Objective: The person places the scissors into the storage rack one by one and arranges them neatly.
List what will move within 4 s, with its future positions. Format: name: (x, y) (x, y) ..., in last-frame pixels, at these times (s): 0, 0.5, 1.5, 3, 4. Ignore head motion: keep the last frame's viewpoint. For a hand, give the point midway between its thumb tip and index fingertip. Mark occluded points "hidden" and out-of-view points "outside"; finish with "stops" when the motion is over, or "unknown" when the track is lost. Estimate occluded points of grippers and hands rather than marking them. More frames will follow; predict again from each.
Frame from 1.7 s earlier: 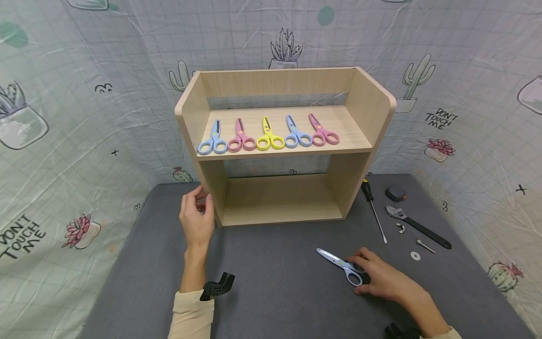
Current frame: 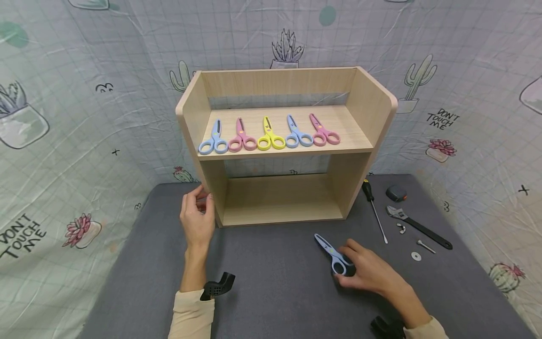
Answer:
light blue scissors: (334, 253) (332, 236) (354, 177) (348, 138) (347, 127)
right hand: (336, 265) (334, 251) (356, 194) (346, 150) (347, 140)

